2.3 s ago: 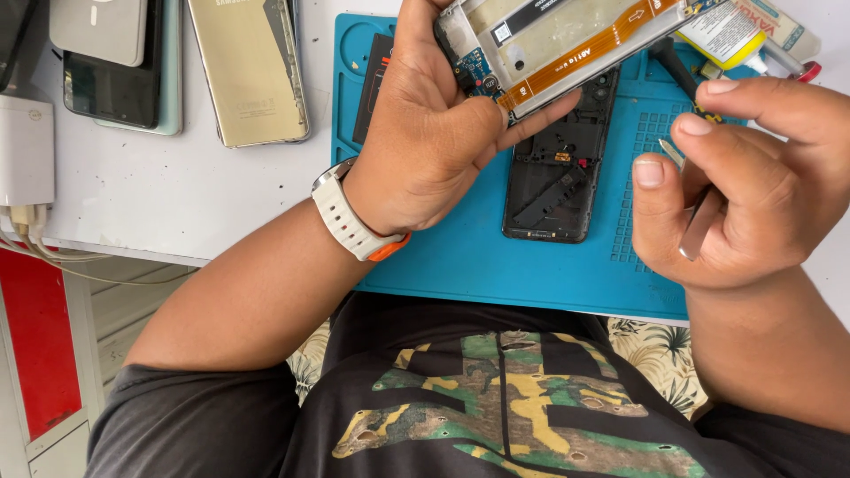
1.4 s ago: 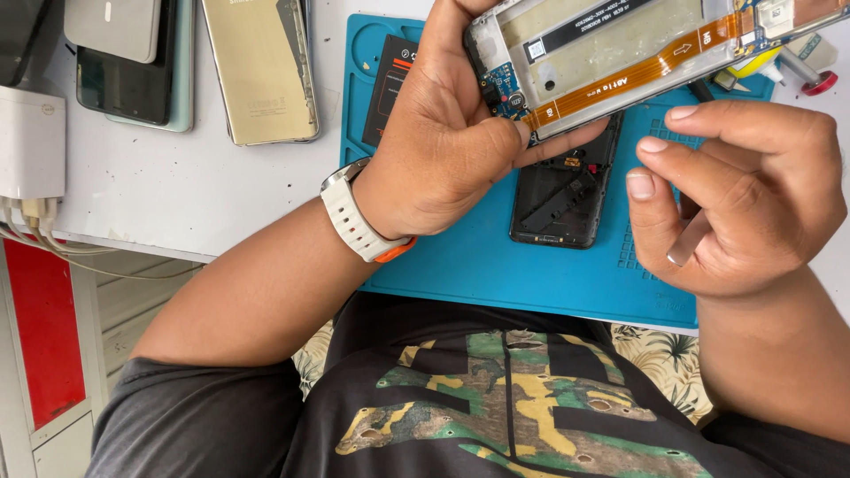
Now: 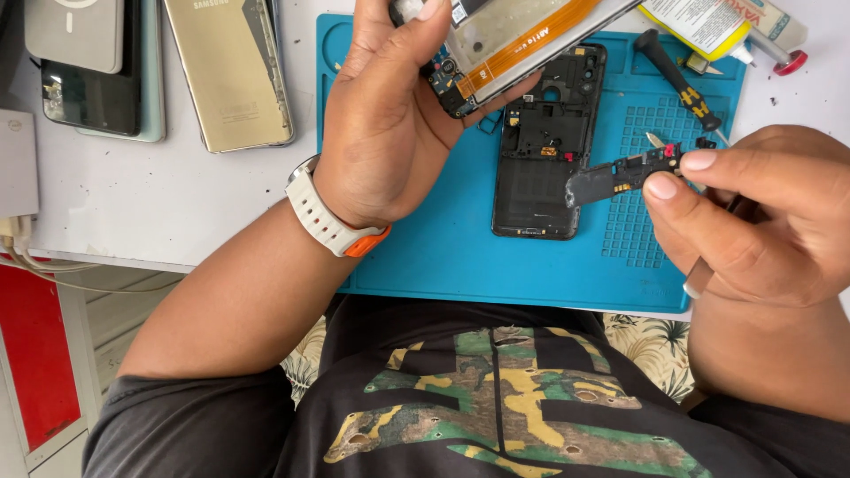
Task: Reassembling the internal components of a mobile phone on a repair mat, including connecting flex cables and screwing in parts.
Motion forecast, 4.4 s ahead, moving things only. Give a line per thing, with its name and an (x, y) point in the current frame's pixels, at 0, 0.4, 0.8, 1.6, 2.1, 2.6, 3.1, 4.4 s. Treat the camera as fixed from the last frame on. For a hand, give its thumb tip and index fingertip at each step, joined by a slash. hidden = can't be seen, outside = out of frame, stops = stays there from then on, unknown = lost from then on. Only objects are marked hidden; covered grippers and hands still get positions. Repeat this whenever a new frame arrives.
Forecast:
opened phone body with orange flex cable: (545, 20) (553, 24) (604, 19) (565, 31) (560, 36) (570, 37) (590, 42) (570, 51)
narrow black speaker cover: (630, 174) (642, 175) (621, 157) (563, 160) (554, 152) (560, 152) (579, 139) (566, 161)
metal tweezers: (711, 259) (717, 268) (721, 213) (682, 204) (661, 167) (680, 145) (698, 132) (676, 138)
left hand: (440, 26)/outside (427, 8)/outside (502, 80)/outside (527, 99)/outside (531, 118)/outside (537, 168)/outside (553, 142)/(558, 19) (557, 146)/(559, 156)
right hand: (666, 158)/(666, 177) (675, 179)/(672, 193) (654, 177)/(693, 155) (580, 182)/(612, 143) (573, 146)/(595, 134) (611, 130)/(636, 133) (626, 123)/(648, 169) (609, 146)/(589, 177)

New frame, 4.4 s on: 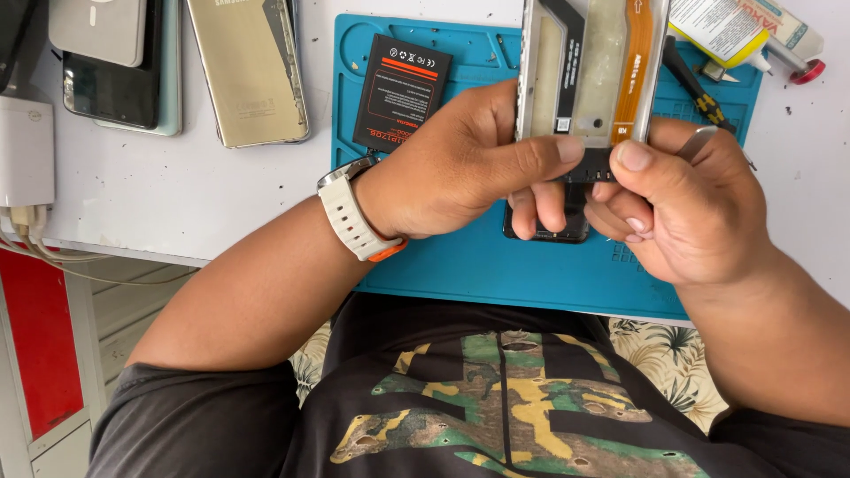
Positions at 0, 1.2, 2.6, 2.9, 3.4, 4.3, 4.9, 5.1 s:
opened phone body with orange flex cable: (591, 56) (520, 3) (553, 20) (557, 35) (571, 125) (562, 160) stops
narrow black speaker cover: (584, 165) (553, 74) (538, 144) (522, 169) (514, 231) (512, 248) (509, 252) (507, 253)
black motherboard cover plate: hidden (567, 152) (709, 92) (713, 72) (796, 61) (653, 76) (615, 93) (614, 95)
metal tweezers: (695, 145) (606, 153) (818, 97) (799, 82) outside (780, 115) (758, 114) (757, 115)
left hand: (577, 150)/(577, 160) (530, 62)/(532, 115) (530, 119)/(556, 69) (516, 141)/outside (571, 112)/(581, 79) (583, 136)/(601, 104) stops
right hand: (627, 151)/(605, 182) (557, 175)/(577, 124) (725, 94)/(769, 72) (741, 67)/(761, 66) (776, 92)/(787, 53) (678, 83)/(718, 39) (649, 95)/(687, 74) (652, 97)/(684, 77)

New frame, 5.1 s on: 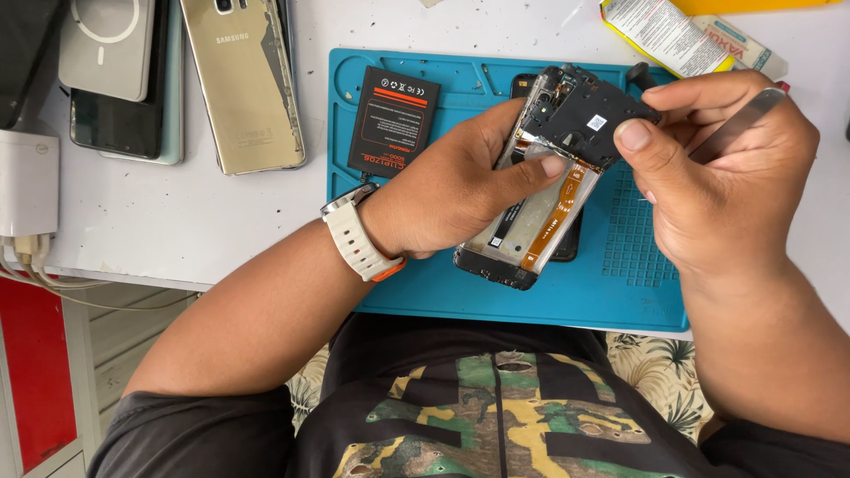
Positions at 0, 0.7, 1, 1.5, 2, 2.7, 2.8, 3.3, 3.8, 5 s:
opened phone body with orange flex cable: (541, 186) (542, 186) (539, 189) (542, 192) (543, 235) (536, 208) (538, 209) (530, 200) (529, 192) (554, 171)
narrow black speaker cover: (495, 271) (494, 272) (490, 272) (493, 278) (471, 305) (482, 291) (482, 291) (489, 285) (489, 279) (504, 272)
black motherboard cover plate: (592, 119) (585, 124) (581, 125) (582, 130) (600, 201) (584, 154) (587, 152) (572, 134) (568, 122) (599, 94)
metal tweezers: (724, 137) (706, 137) (699, 137) (690, 139) (650, 134) (654, 118) (660, 117) (652, 118) (642, 117) hidden
left hand: (563, 162)/(578, 133) (564, 162)/(579, 141) (563, 158)/(576, 143) (563, 158)/(574, 154) (574, 200)/(540, 228) (551, 154)/(530, 189) (552, 155)/(538, 187) (541, 134)/(541, 168) (537, 124)/(555, 151) (551, 105)/(527, 143)
right hand: (627, 121)/(656, 102) (611, 118)/(638, 103) (608, 119)/(634, 101) (614, 121)/(628, 103) (596, 135)/(594, 159) (607, 126)/(610, 163) (609, 127)/(613, 164) (612, 123)/(617, 160) (608, 125)/(611, 157) (634, 122)/(632, 158)

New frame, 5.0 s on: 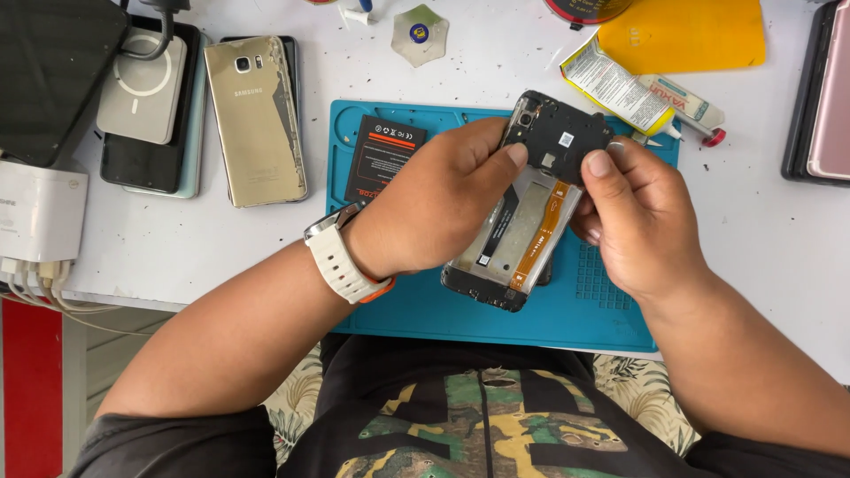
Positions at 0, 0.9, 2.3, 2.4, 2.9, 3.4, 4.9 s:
opened phone body with orange flex cable: (526, 202) (525, 192) (474, 150) (470, 146) (456, 139) (453, 135) (438, 124)
narrow black speaker cover: (483, 289) (493, 279) (469, 246) (466, 240) (460, 228) (458, 224) (442, 209)
black motherboard cover plate: (560, 138) (548, 131) (478, 88) (473, 87) (466, 88) (464, 89) hidden
metal tweezers: hidden (586, 166) (596, 210) (586, 215) (565, 217) stops
black and yellow screwdriver: (605, 126) (605, 126) (605, 126) (605, 126) (625, 156) (529, 235) (524, 150)
left hand: (519, 147)/(501, 178) (512, 143)/(526, 165) (471, 103)/(482, 101) (463, 98)/(474, 94) (445, 85)/(450, 91) (442, 86)/(448, 89) (421, 61)/(409, 89)
right hand: (592, 161)/(594, 191) (594, 176)/(595, 189) (586, 189)/(596, 137) (593, 181)/(601, 138) (635, 164)/(653, 150) (555, 226)/(532, 214) (524, 153)/(520, 138)

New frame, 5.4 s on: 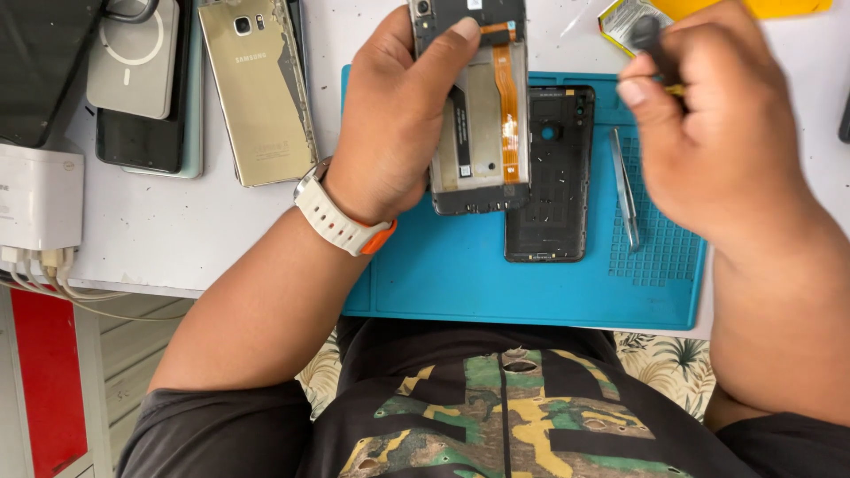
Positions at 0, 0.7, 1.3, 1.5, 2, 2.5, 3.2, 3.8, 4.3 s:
opened phone body with orange flex cable: (475, 90) (546, 190) (538, 203) stops
narrow black speaker cover: (481, 200) (501, 281) (489, 284) (488, 285) (484, 284) (484, 285) (490, 287) stops
black motherboard cover plate: (473, 16) (586, 135) (568, 144) (565, 145) (566, 149) (566, 150) (583, 145) stops
black and yellow screwdriver: (661, 60) (672, 100) (625, 127) (630, 125) (650, 100) (655, 100) (807, 80) (733, 101) (720, 116)
left hand: (466, 29)/(470, 40) (576, 154)/(559, 162) (573, 164)/(546, 177) (572, 163)/(549, 174) (573, 170)/(533, 181) (574, 172)/(530, 180) (573, 160)/(567, 166) (575, 160)/(563, 168) (573, 161)/(561, 170)
right hand: (633, 80)/(644, 75) (614, 113)/(612, 100) (586, 123)/(582, 119) (578, 120)/(583, 113) (580, 129)/(592, 113) (579, 128)/(589, 120) outside/(781, 46) (666, 102)/(818, 79) (645, 112)/(809, 100)

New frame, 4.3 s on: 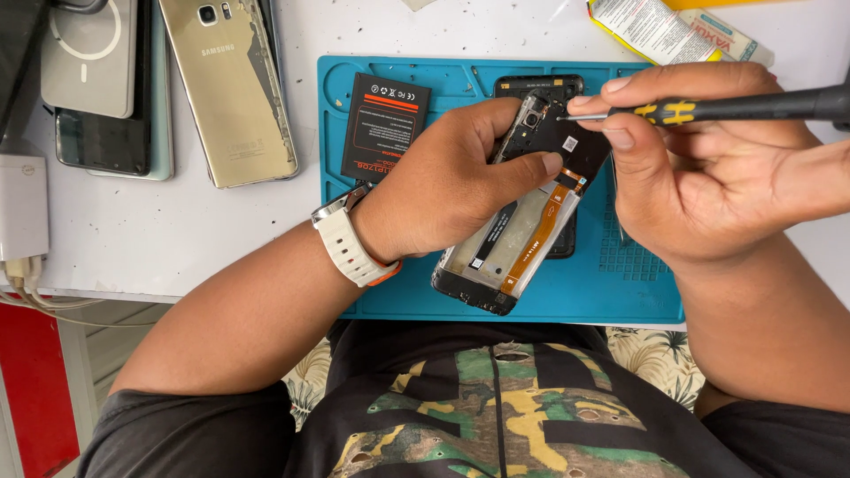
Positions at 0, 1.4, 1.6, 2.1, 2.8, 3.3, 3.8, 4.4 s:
opened phone body with orange flex cable: (523, 203) (520, 211) (519, 211) (521, 211) (523, 207) (504, 194) (461, 100) (471, 101)
narrow black speaker cover: (474, 293) (472, 296) (471, 296) (473, 297) (475, 293) (459, 280) (452, 213) (470, 214)
black motherboard cover plate: (566, 142) (565, 152) (563, 151) (565, 152) (568, 141) (547, 115) (480, 25) (473, 13)
black and yellow screwdriver: (711, 110) (697, 121) (699, 106) (704, 106) (734, 96) (811, 50) (585, 145) (547, 166)
left hand: (558, 156)/(546, 166) (557, 166)/(541, 180) (556, 166)/(536, 179) (559, 167)/(535, 179) (558, 160)/(541, 171) (538, 121)/(531, 137) (434, 24)/(436, 70) (436, 16)/(449, 51)
right hand: (632, 105)/(807, 94) (639, 131)/(816, 65) (663, 123)/(833, 45) (676, 119)/(840, 34) (668, 112)/outside (715, 83)/outside (575, 164)/(587, 153) (559, 189)/(570, 175)

